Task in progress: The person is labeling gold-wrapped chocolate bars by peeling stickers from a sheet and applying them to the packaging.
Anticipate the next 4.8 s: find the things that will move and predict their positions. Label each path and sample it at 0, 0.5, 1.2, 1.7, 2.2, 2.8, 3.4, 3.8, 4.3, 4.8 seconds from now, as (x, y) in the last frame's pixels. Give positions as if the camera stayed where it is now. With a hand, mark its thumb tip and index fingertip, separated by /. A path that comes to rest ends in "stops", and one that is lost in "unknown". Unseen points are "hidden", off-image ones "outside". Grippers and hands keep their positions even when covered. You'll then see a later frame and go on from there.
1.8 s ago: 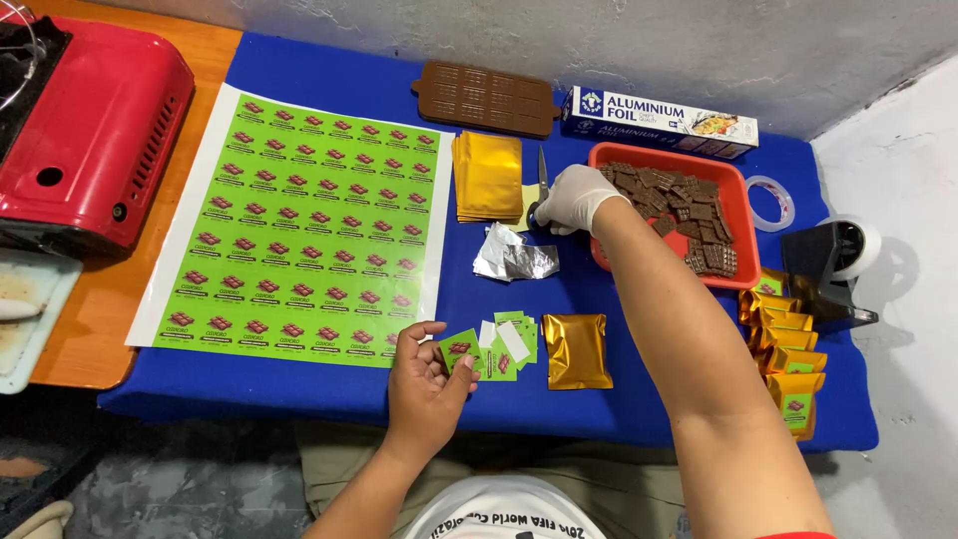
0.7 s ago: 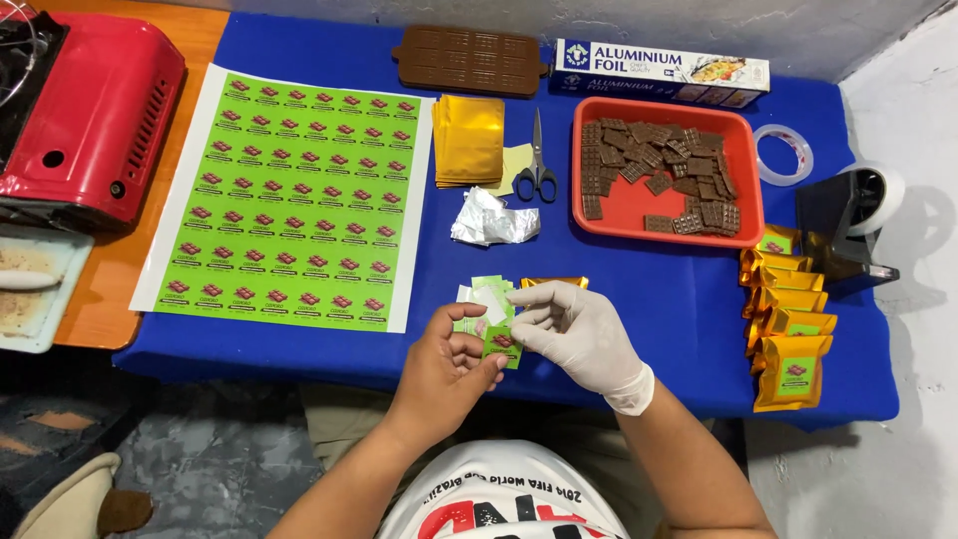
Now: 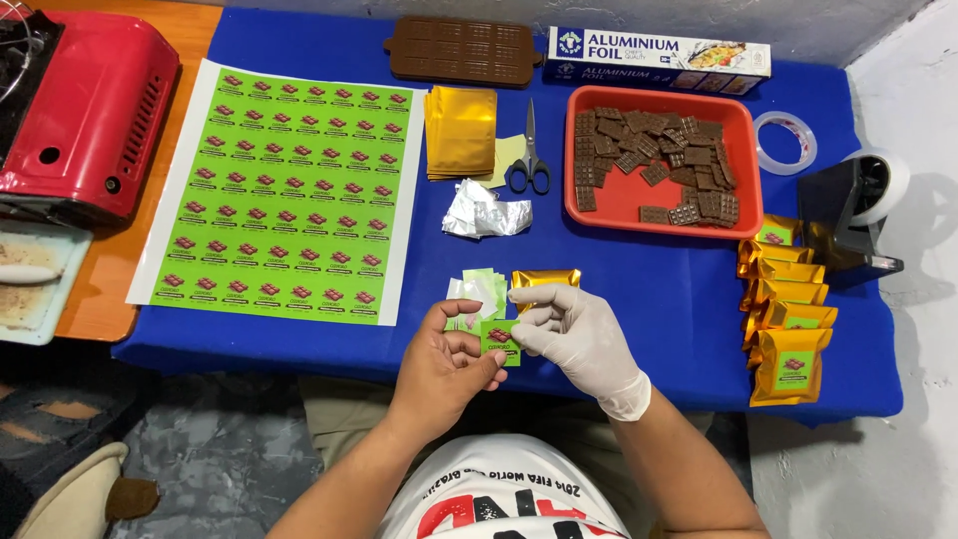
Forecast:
green chocolate label sticker: (501, 341) (488, 343) (430, 287) (454, 278) (476, 271) (484, 285) (498, 328) (525, 391) (538, 349) (530, 356)
left hand: (501, 358)/(478, 313) (485, 363)/(464, 315) (425, 299)/(407, 266) (463, 316)/(443, 282) (491, 351)/(473, 311) (488, 355)/(465, 314) (473, 331)/(475, 334) (515, 385)/(500, 392) (522, 348)/(508, 371) (515, 360)/(516, 378)
right hand: (516, 332)/(514, 295) (520, 302)/(502, 288) (488, 304)/(488, 298) (491, 280)/(495, 258) (495, 268)/(493, 262) (482, 282)/(490, 260) (497, 355)/(519, 346) (528, 388)/(547, 376) (543, 374)/(555, 372) (529, 370)/(536, 360)

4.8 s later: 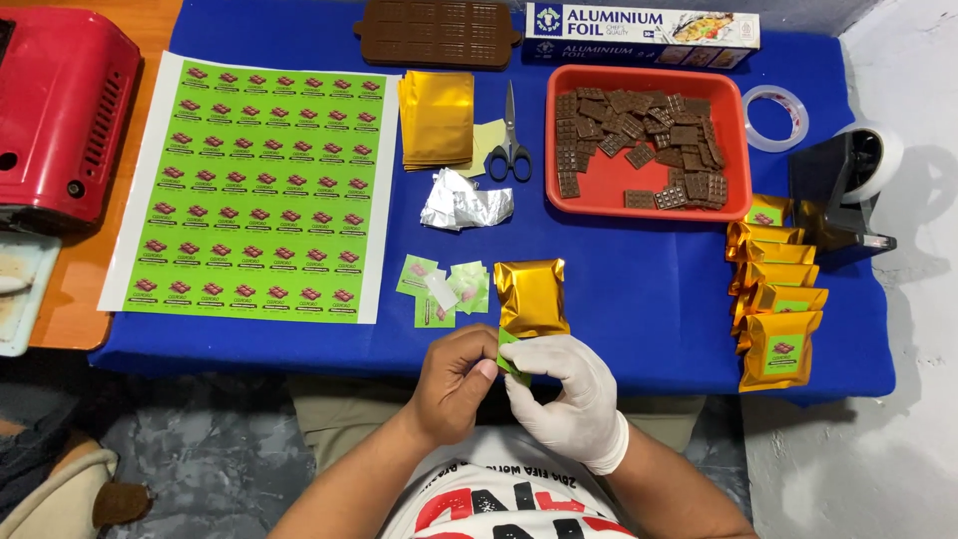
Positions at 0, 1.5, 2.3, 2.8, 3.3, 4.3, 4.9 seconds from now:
green chocolate label sticker: (509, 355) (494, 342) (490, 348) (488, 345) (492, 339) stops
left hand: (492, 361)/(496, 377) (489, 358)/(487, 377) (484, 363)/(480, 382) (484, 358)/(482, 380) (485, 358)/(481, 379) (488, 355)/(487, 378) (491, 354)/(477, 383)
right hand: (510, 368)/(515, 359) (514, 368)/(498, 355) (515, 366)/(499, 348) (512, 364)/(494, 353) stops

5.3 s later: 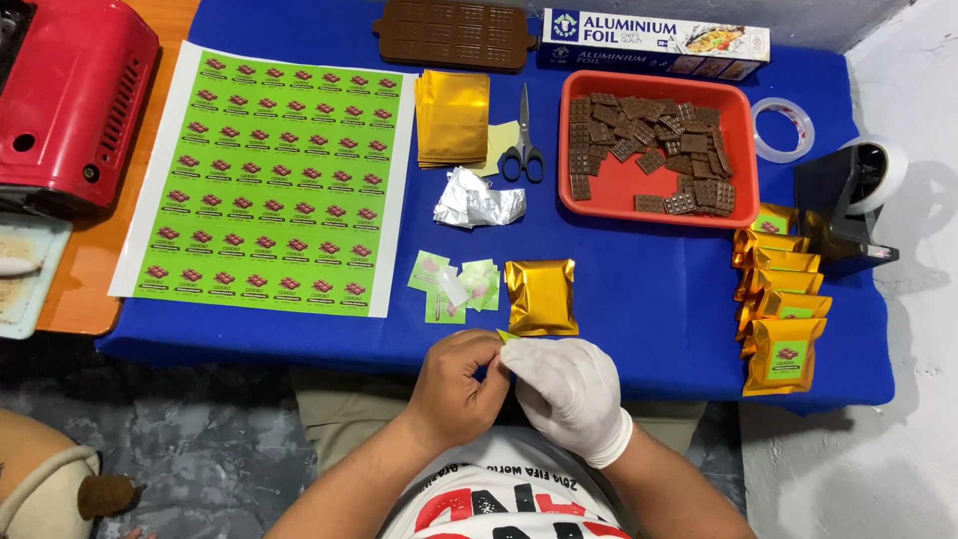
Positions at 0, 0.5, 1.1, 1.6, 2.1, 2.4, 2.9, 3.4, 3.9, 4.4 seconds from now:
green chocolate label sticker: (506, 338) (505, 340) (512, 359) (503, 350) (500, 346) (499, 346) (503, 350) (506, 355) (499, 346) (501, 341)
left hand: (507, 355)/(490, 381) (503, 359)/(487, 383) (505, 365)/(509, 380) (505, 370)/(501, 382) (502, 369)/(499, 383) (499, 368)/(497, 382) (503, 368)/(504, 378) (505, 368)/(509, 375) (501, 362)/(499, 378) (496, 364)/(490, 380)
right hand: (520, 373)/(504, 352) (523, 370)/(508, 355) (525, 373)/(534, 343) (519, 375)/(519, 359) (517, 378)/(511, 358) (514, 373)/(506, 356) (521, 370)/(525, 348) (521, 370)/(531, 347) (514, 369)/(508, 354) (512, 374)/(506, 358)

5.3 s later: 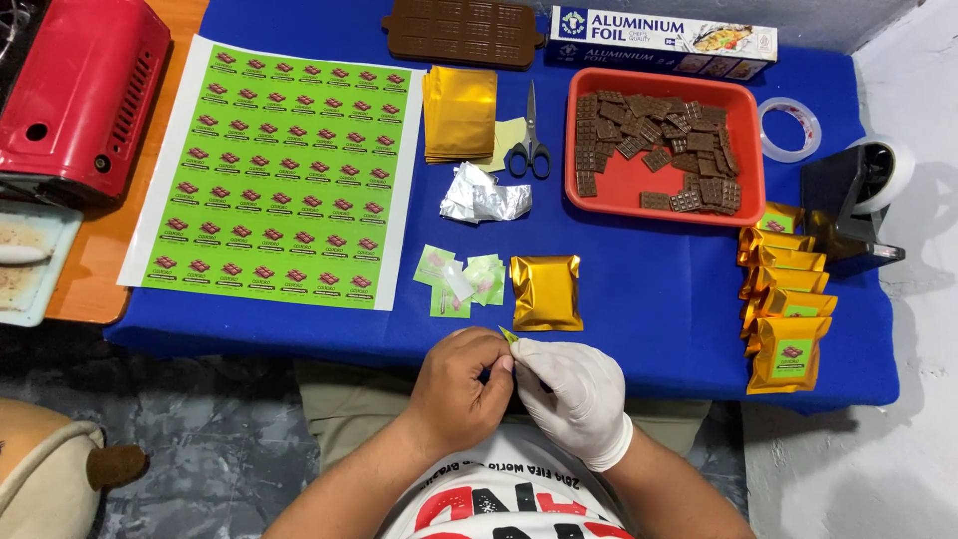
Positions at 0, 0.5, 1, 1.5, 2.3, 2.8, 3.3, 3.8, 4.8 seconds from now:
green chocolate label sticker: (509, 340) (510, 351) (507, 357) (508, 353) (513, 368) (505, 360) (509, 369) (493, 353) (496, 353)
right hand: (522, 368)/(517, 349) (522, 365)/(537, 333) (520, 374)/(538, 333) (522, 372)/(541, 336) (524, 375)/(539, 322) (514, 377)/(527, 324) (524, 371)/(521, 329) (508, 380)/(523, 335) (512, 373)/(526, 329)

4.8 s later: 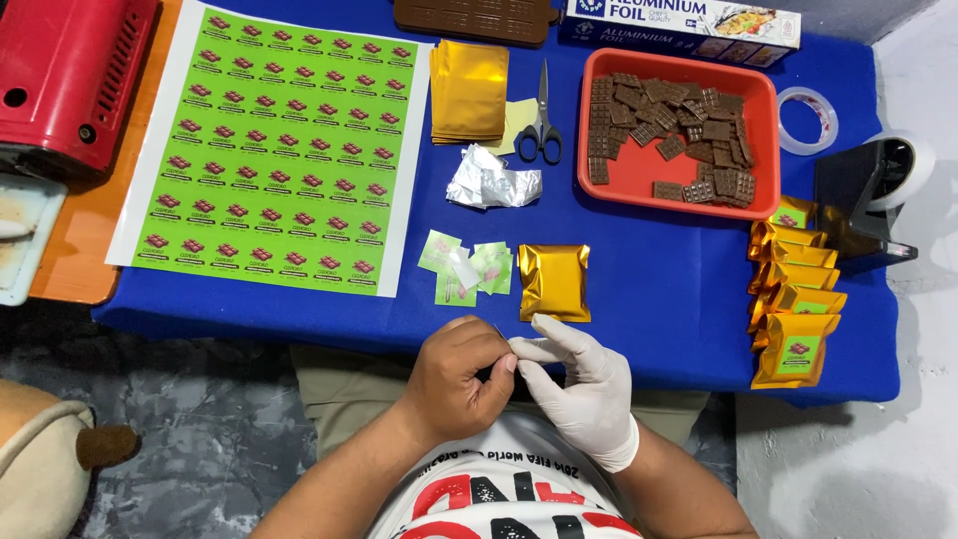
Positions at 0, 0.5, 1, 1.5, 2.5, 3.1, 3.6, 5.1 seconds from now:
green chocolate label sticker: (507, 344) (506, 343) (508, 352) (508, 360) (501, 333) (497, 329) (497, 334) (506, 365)
left hand: (512, 356)/(511, 369) (508, 357)/(505, 368) (504, 367)/(493, 378) (499, 366)/(492, 376) (503, 357)/(498, 364) (504, 353)/(503, 359) (503, 352)/(502, 360) (505, 375)/(491, 381)

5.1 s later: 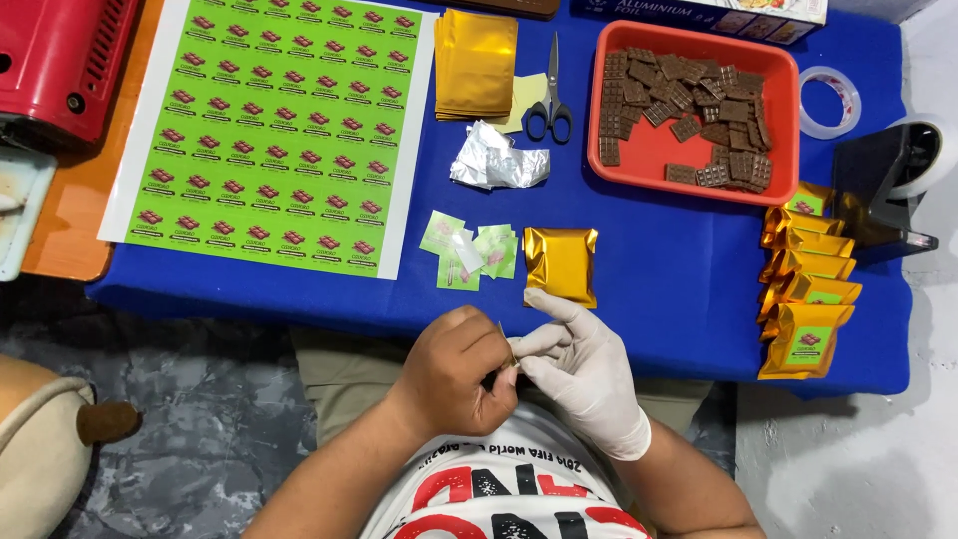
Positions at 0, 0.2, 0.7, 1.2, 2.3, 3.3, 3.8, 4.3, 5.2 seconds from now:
right hand: (524, 363)/(528, 296) (520, 368)/(529, 299) (520, 370)/(532, 304) (519, 374)/(520, 320) (520, 371)/(523, 322) (524, 366)/(527, 336) (525, 370)/(526, 343) (527, 370)/(534, 336) (510, 371)/(522, 329)

